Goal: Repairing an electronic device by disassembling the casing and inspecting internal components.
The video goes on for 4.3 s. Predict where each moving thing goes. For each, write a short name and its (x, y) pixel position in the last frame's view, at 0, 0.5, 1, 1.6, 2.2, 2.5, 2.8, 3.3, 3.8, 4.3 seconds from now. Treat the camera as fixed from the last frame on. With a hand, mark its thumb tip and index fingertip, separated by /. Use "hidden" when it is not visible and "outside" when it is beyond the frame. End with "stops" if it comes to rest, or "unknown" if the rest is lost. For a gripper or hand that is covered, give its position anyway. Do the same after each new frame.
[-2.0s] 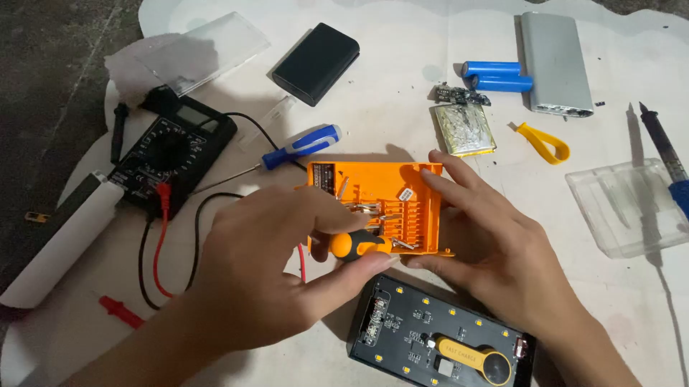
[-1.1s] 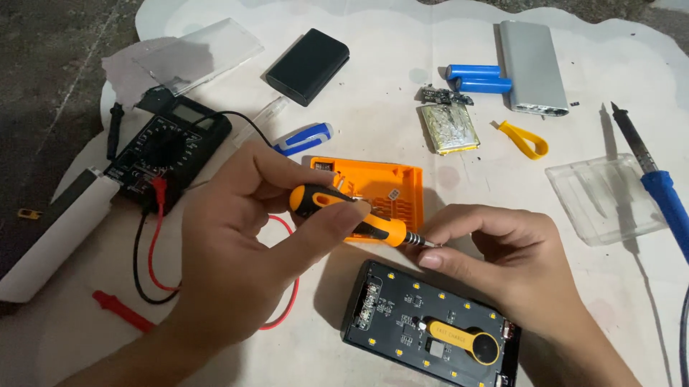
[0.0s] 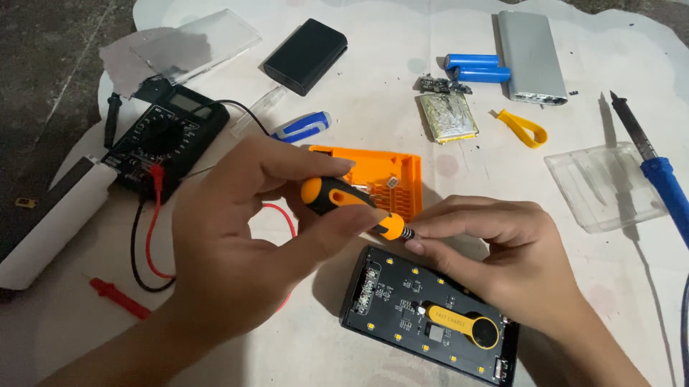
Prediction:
orange and black screwdriver handle: (353, 206) (357, 212) (369, 198) (369, 192) (389, 212) (394, 213) (397, 218) (399, 221) (395, 250) (391, 287)
small metal screwdriver bit: hidden hidden hidden (365, 262) hidden hidden hidden hidden (350, 315) hidden
left hand: (364, 215)/(335, 173) (381, 232)/(348, 184) (388, 232)/(368, 101) (373, 220)/(371, 110) (371, 219)/(418, 154) (377, 226)/(430, 162) (376, 230)/(431, 172) (384, 233)/(432, 178) (376, 265)/(444, 209) (362, 305)/(431, 275)
right hand: (412, 246)/(406, 242) (410, 250)/(404, 238) (406, 256)/(394, 245) (401, 283)/(366, 254) (395, 283)/(353, 249) (395, 284)/(356, 251) (394, 281)/(355, 254) (394, 283)/(359, 247) (401, 337)/(354, 300) (399, 354)/(379, 303)

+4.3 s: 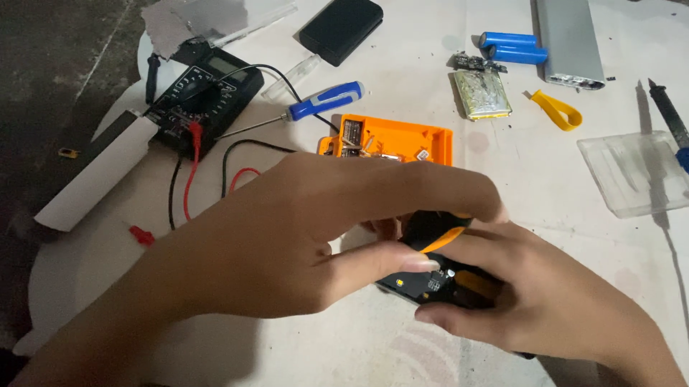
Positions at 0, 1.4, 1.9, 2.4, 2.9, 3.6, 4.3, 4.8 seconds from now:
orange and black screwdriver handle: (438, 231) (413, 158) (393, 140) (386, 143) (380, 139) (389, 144) (400, 154) (263, 17)
black power bank with exposed circuit board and yellow strap: (458, 286) (466, 272) stops
small metal screwdriver bit: hidden (452, 229) (463, 223) (467, 221) (459, 214) (475, 205) (475, 209) (608, 165)
left hand: (406, 250)/(481, 218) (442, 203)/(431, 129) (429, 179)/(392, 126) (419, 162)/(388, 144) (415, 153)/(392, 142) (426, 175)/(391, 129) (429, 177)/(393, 142) (280, 5)/(253, 5)
right hand: (424, 317)/(406, 268) (442, 238)/(451, 232) (452, 231)/(463, 228) (454, 228)/(470, 227) (461, 211)/(479, 213) (482, 210)/(467, 227) (465, 214)/(471, 215) (669, 115)/(651, 134)

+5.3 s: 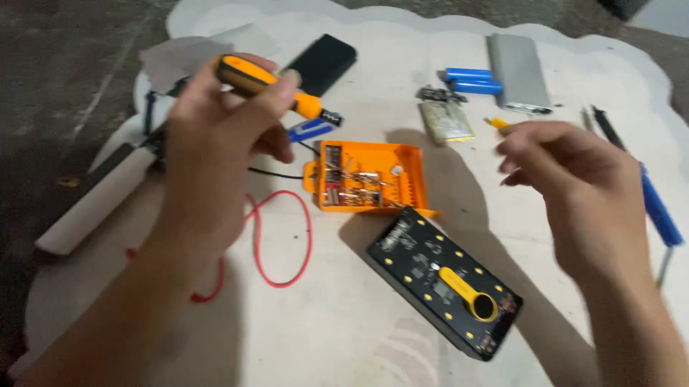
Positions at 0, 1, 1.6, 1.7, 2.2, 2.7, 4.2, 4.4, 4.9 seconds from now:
orange and black screwdriver handle: (274, 88) (286, 104) (301, 156) (307, 169) (323, 180) (323, 175) (310, 169) (315, 168) (318, 170)
left hand: (291, 84)/(274, 84) (303, 104)/(291, 99) (327, 161)/(322, 158) (321, 177)/(323, 160) (321, 184)/(340, 164) (339, 183)/(335, 165) (330, 173)/(321, 172) stops
right hand: (505, 141)/(505, 145) (412, 165)/(399, 167) (409, 170)/(392, 170) (405, 169)/(389, 171) (395, 181)/(385, 169) (398, 179)/(394, 168) (433, 182)/(407, 189) (416, 201)/(399, 204) (392, 184)/(399, 204)

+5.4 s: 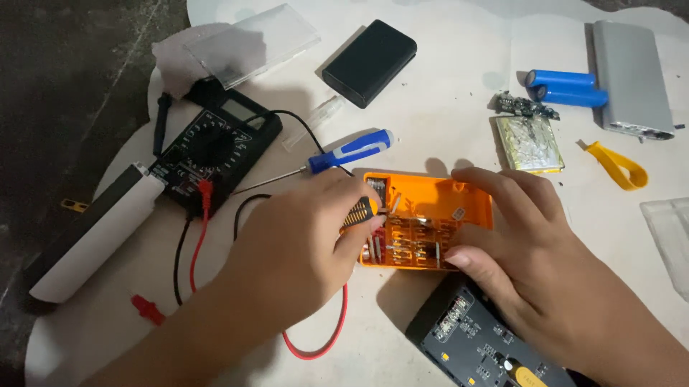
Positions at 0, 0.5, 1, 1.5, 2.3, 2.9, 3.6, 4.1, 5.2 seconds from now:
orange and black screwdriver handle: (357, 213) (349, 253) (356, 276) (361, 284) hidden hidden hidden hidden (359, 230)
left hand: (374, 221)/(368, 208) (353, 275)/(361, 258) (349, 288)/(372, 275) (308, 278)/(340, 289) (335, 269)/(364, 254) (326, 270)/(361, 257) (319, 252)/(371, 215) (329, 243)/(375, 215) (367, 250)/(367, 224)
right hand: (457, 254)/(436, 244) (444, 266)/(455, 268) (451, 272)/(457, 269) (483, 286)/(456, 267) (491, 285)/(458, 260) (496, 287)/(460, 262) (495, 280)/(457, 259) (488, 285)/(460, 257) (485, 282)/(453, 259)

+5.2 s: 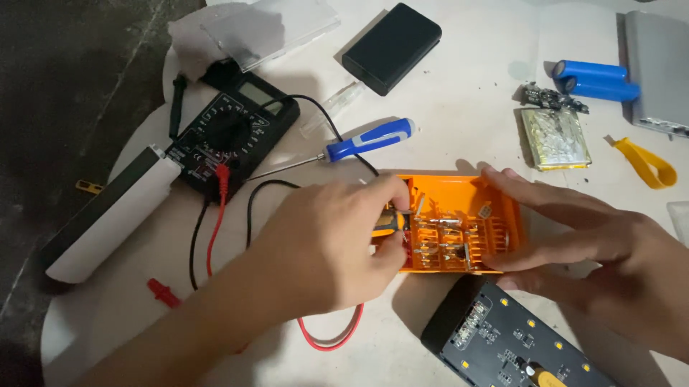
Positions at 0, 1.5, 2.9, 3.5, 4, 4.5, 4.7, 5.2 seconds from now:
orange and black screwdriver handle: (385, 223) (392, 218) (410, 225) (418, 243) (413, 219) (417, 230) (418, 231) (433, 182)
orange screwdriver bit case: (452, 224) (455, 224) (458, 218) (462, 215) stops
left hand: (394, 243)/(393, 216) (429, 226)/(429, 209) (437, 256)/(462, 236) (406, 267)/(467, 254) (430, 262)/(470, 222) (437, 266)/(448, 199) (436, 264)/(448, 197) (440, 183)/(424, 161)
right hand: (513, 280)/(482, 255) (545, 257)/(516, 246) (519, 231)/(508, 200) (513, 242)/(489, 237) (527, 221)/(507, 201) (569, 203)/(514, 193) (573, 206)/(538, 198) (572, 185)/(537, 181)

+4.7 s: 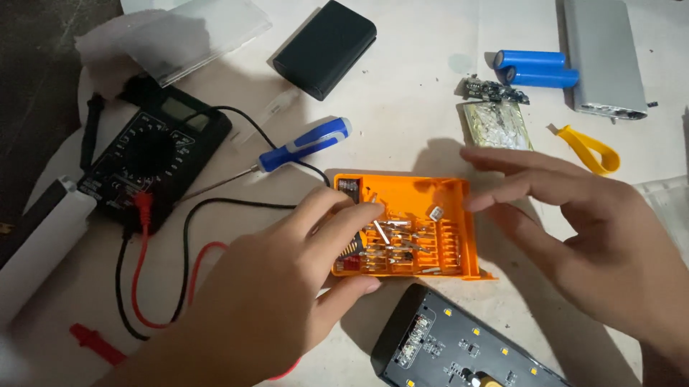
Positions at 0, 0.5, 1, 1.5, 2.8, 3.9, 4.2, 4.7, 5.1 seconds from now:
orange and black screwdriver handle: (350, 247) (323, 211) (414, 258) (296, 176) (313, 194) (329, 206) (307, 205) (315, 214) (316, 215)
left hand: (371, 281)/(377, 209) (332, 211)/(308, 190) (437, 290)/(408, 259) (298, 160)/(284, 135) (334, 195)/(326, 162) (345, 212)/(348, 186) (328, 196)/(325, 165) (340, 212)/(335, 177) (341, 213)/(333, 177)
right hand: (501, 208)/(467, 203) (502, 185)/(472, 181) (494, 186)/(467, 190) (465, 210)/(453, 196) (418, 259)/(405, 248) (414, 263)/(405, 239) (413, 262)/(405, 241) (438, 245)/(412, 239) (440, 244)/(415, 236)

